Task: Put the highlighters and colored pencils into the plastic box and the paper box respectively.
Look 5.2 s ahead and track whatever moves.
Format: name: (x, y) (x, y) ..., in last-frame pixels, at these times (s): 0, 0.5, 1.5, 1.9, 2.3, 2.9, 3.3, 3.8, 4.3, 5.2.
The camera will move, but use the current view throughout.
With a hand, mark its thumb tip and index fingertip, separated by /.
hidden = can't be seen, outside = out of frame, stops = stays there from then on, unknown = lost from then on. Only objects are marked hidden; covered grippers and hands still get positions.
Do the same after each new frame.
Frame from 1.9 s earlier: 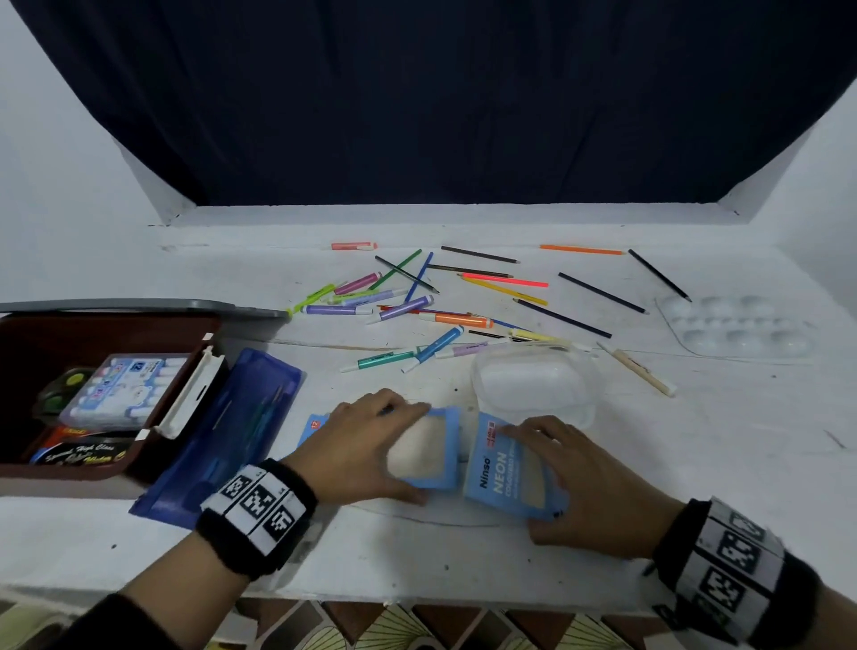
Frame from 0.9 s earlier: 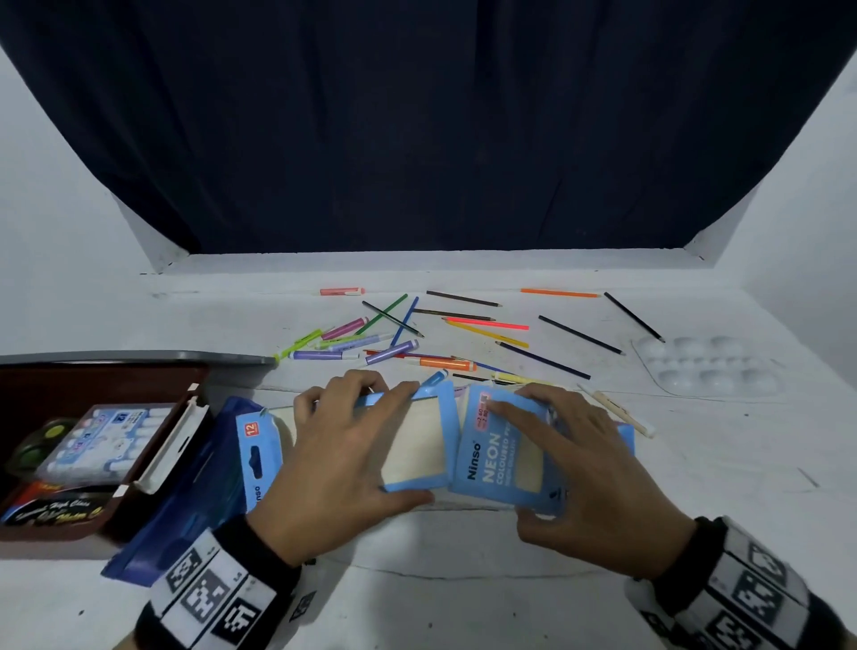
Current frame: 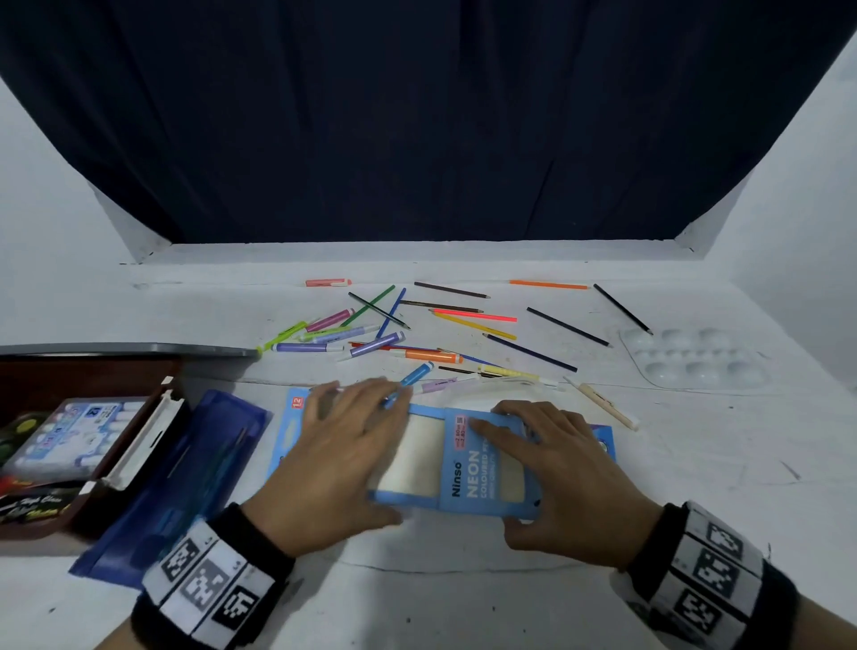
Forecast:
blue paper pencil box: (449, 460) (418, 465) (320, 527) (357, 538) (381, 513) (454, 466) stops
clear plastic box: (507, 402) (507, 402) (507, 402) (486, 423) (494, 423) (507, 427) (537, 448) (583, 473) (577, 471) (577, 479)
yellow highlighter: (509, 373) (509, 373) (509, 373) (509, 373) (509, 373) (509, 373) (509, 373) (509, 373) (509, 373) (528, 381)
left hand: (411, 528)/(407, 401) (390, 509)/(396, 405) (318, 484)/(318, 437) (365, 499)/(369, 445) (381, 466)/(377, 428) (465, 412)/(467, 415) (479, 445)/(482, 452) (515, 460)/(529, 438) (519, 442)/(525, 436) (515, 370)/(523, 376)
right hand: (495, 528)/(474, 421) (444, 523)/(436, 421) (425, 467)/(422, 422) (495, 463)/(475, 434) (496, 457)/(487, 446) (556, 408)/(548, 389) (580, 438)/(570, 404) (626, 470)/(614, 435) (620, 443)/(610, 441) (638, 416)/(640, 419)

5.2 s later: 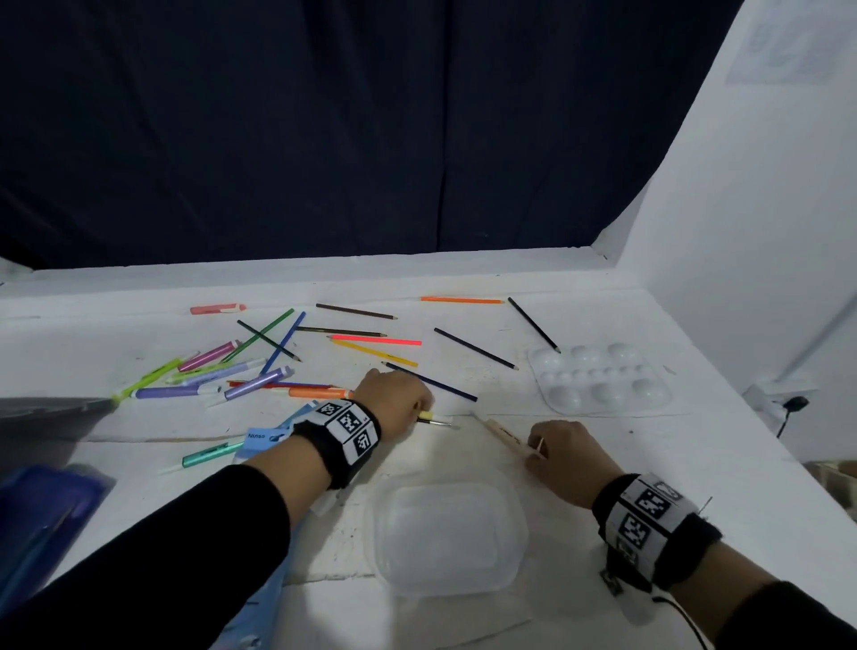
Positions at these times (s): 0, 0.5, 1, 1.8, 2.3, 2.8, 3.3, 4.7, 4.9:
yellow highlighter: (423, 415) (398, 337) (323, 482) (413, 520) (446, 517) (445, 520) (435, 526) stops
beige highlighter: (509, 438) (492, 389) (489, 457) (465, 489) (453, 498) (445, 505) (438, 510) stops
pale lilac highlighter: (342, 422) (342, 422) (342, 422) (342, 422) (342, 422) (342, 422) (342, 422) (415, 365) (437, 390)
blue highlighter: (300, 414) (300, 414) (300, 414) (300, 414) (300, 414) (300, 414) (300, 414) (315, 409) (319, 389)
left hand: (406, 406)/(417, 412) (384, 327)/(387, 330) (300, 493)/(317, 478) (397, 528)/(419, 508) (410, 502)/(419, 487) (429, 507)/(421, 494) (419, 492)/(404, 488) (309, 406)/(319, 398) (310, 387)/(328, 377)
right hand: (531, 453)/(534, 456) (534, 413)/(519, 416) (542, 456)/(524, 457) (491, 486)/(480, 480) (471, 497)/(462, 486) (468, 496)/(460, 494) (441, 480)/(441, 477) (414, 371)/(401, 362) (449, 390)/(433, 391)

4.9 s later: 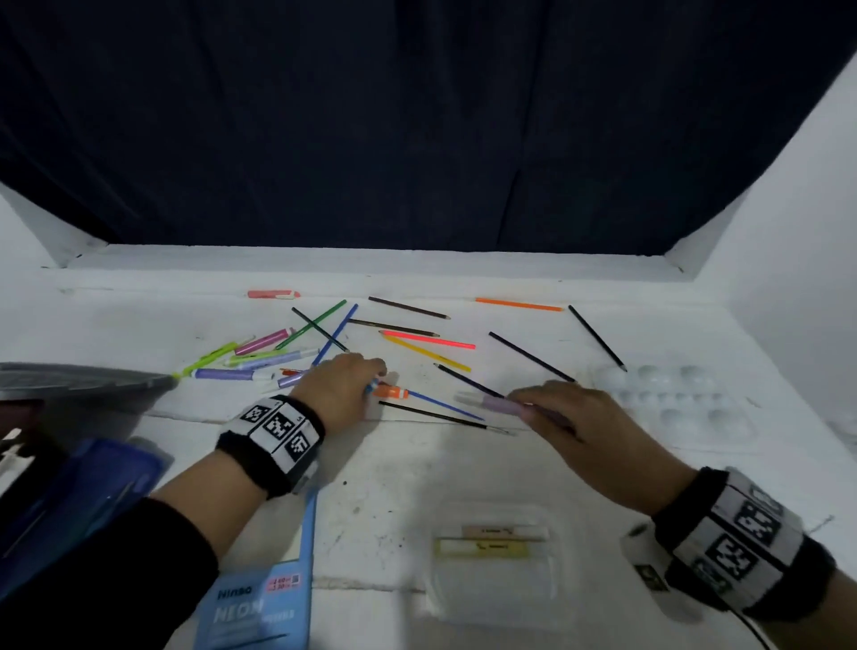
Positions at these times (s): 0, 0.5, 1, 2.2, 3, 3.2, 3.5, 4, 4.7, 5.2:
pale lilac highlighter: (502, 405) (564, 548) (521, 568) (498, 562) stops
blue highlighter: (371, 387) (442, 493) (496, 584) stops
teal green highlighter: (265, 467) (265, 467) (265, 467) (270, 429) (294, 391) (320, 339) (372, 297) (412, 480) (293, 577) (463, 558)
orange highlighter: (391, 391) (391, 391) (391, 391) (391, 391) (380, 366) (408, 326) (491, 332) (585, 433) (466, 528) (505, 524)
left hand: (364, 386)/(382, 376) (414, 482)/(420, 460) (477, 575)/(480, 553) (287, 432)/(282, 417) (307, 401)/(303, 396) (333, 337)/(329, 318) (387, 288)/(376, 252) (409, 438)/(405, 434) (288, 591)/(311, 557) (465, 557)/(477, 535)
right hand: (521, 410)/(502, 408) (587, 549)/(583, 540) (545, 573)/(534, 569) (417, 379)/(407, 380) (400, 361)/(400, 365) (429, 331)/(427, 331) (510, 331)/(507, 327) (585, 438)/(559, 422) (474, 526)/(468, 524) (511, 507)/(501, 504)

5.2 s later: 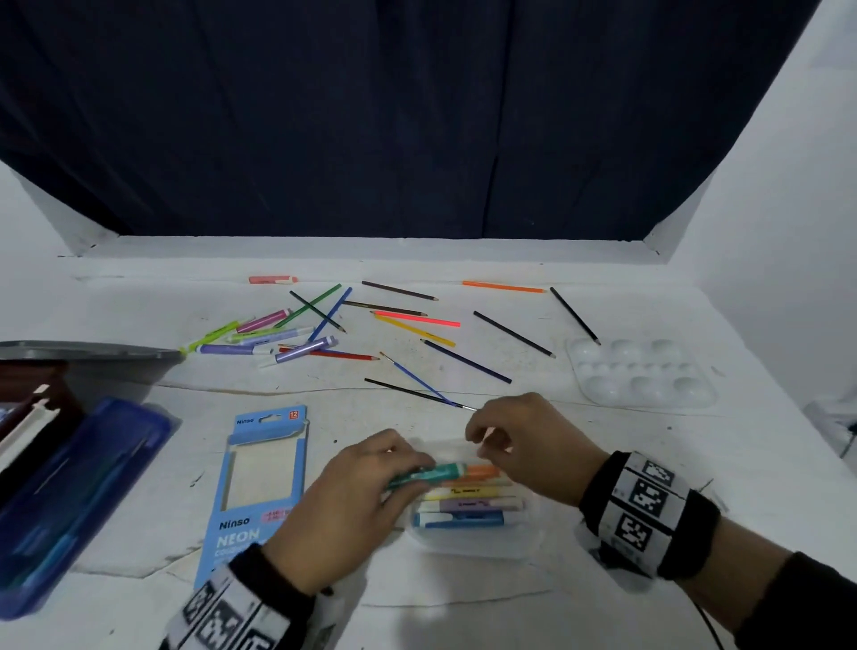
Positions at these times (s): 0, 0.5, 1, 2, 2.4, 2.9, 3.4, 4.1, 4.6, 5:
teal green highlighter: (426, 476) (500, 485) (497, 493) hidden hidden hidden (461, 498) stops
purple highlighter: (303, 350) (303, 350) (303, 350) (303, 350) (297, 347) (356, 308) (448, 319) (473, 496) (496, 464) (470, 472)
purple highlighter: (228, 350) (228, 350) (228, 350) (240, 347) (255, 357) (279, 320) (341, 298) (359, 475) (348, 467) (454, 545)
left hand: (432, 482)/(444, 466) (493, 476)/(492, 463) (491, 472)/(483, 466) (230, 340)/(240, 330) (241, 347)/(249, 341) (275, 309)/(272, 307) (341, 285)/(352, 298) (367, 486)/(372, 460) (356, 478)/(355, 448) (395, 447)/(407, 447)
right hand: (479, 450)/(469, 446) (510, 464)/(491, 455) (502, 472)/(490, 469) (324, 322)/(317, 317) (324, 339)/(319, 336) (384, 303)/(381, 302) (488, 342)/(481, 334) (508, 494)/(496, 492) (507, 435)/(502, 404) (476, 466)/(456, 461)

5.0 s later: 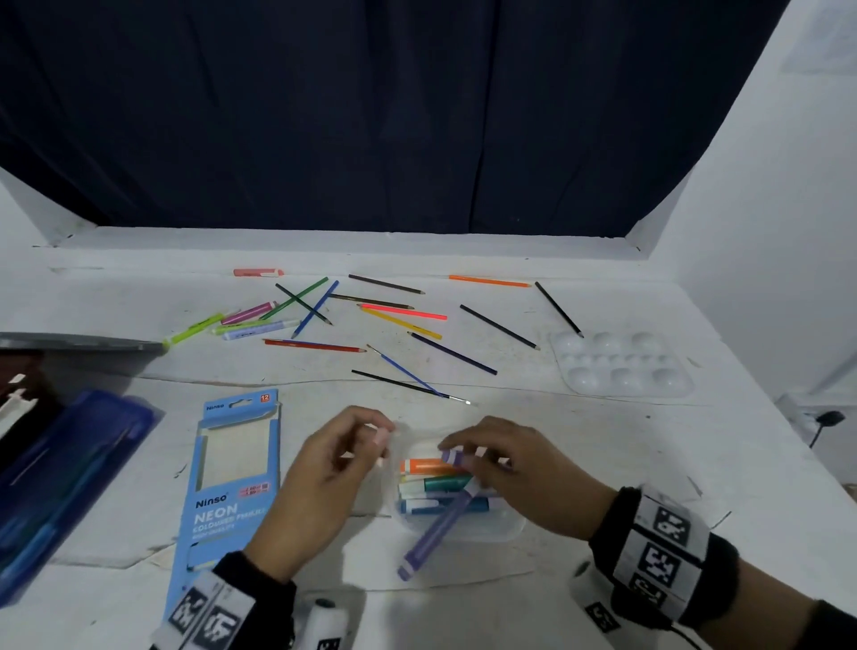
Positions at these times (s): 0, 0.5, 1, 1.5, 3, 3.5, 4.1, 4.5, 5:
purple highlighter: (455, 458) (470, 480) (478, 459) (441, 494) (449, 483) stops
purple highlighter: (439, 529) (458, 547) (439, 517) (370, 443) (391, 443) (453, 443) (489, 497) (487, 492) (475, 496)
left hand: (381, 435)/(394, 435) (466, 575)/(476, 522) (443, 523)/(448, 509) (366, 442)/(378, 437) (385, 442)/(401, 433) (444, 453)/(456, 446) (493, 485)/(485, 473) (490, 479)/(492, 471) (478, 488)/(477, 476)
right hand: (461, 453)/(442, 449) (466, 492)/(444, 477) (477, 465)/(455, 449) (451, 488)/(437, 484) (474, 465)/(467, 474) (483, 449)/(479, 441) (504, 473)/(485, 441) (501, 473)/(491, 465) (490, 463)/(487, 457)

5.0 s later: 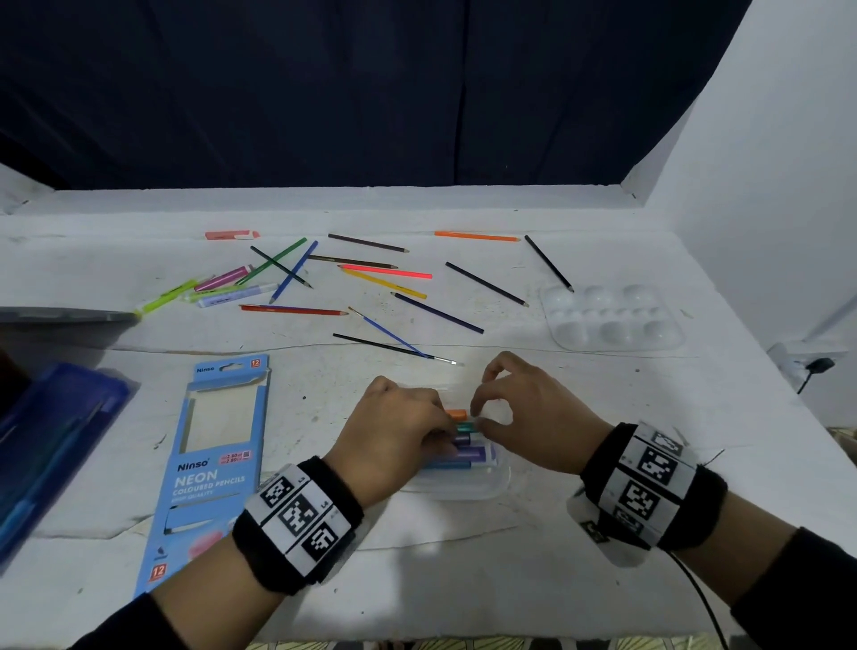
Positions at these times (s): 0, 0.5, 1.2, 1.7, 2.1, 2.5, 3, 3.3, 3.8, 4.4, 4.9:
purple highlighter: (459, 454) (440, 454) stops
light periwinkle highlighter: (232, 296) (232, 296) (232, 296) (250, 299) (286, 254) (351, 241) (500, 342) (505, 378) (487, 357) (461, 388) (448, 404)
neon lime highlighter: (169, 296) (169, 296) (136, 307) (175, 319) (204, 328) (214, 300) (354, 327) (398, 384) (389, 416) (408, 418) (426, 434)
left hand: (461, 447)/(460, 435) (320, 335)/(312, 346) (205, 267)/(208, 255) (212, 287)/(224, 282) (219, 299)/(219, 282) (229, 282)/(209, 288) (350, 343)/(377, 328) (379, 402)/(402, 383) (373, 411)/(391, 403) (386, 417)/(405, 403) (416, 431)/(428, 410)
right hand: (473, 422)/(470, 416) (391, 335)/(382, 324) (255, 271)/(251, 260) (292, 287)/(286, 286) (327, 253)/(326, 259) (385, 290)/(389, 286) (481, 398)/(482, 358) (500, 385)/(503, 375) (481, 335)/(474, 351) (469, 391)/(467, 383) (459, 406)/(455, 398)

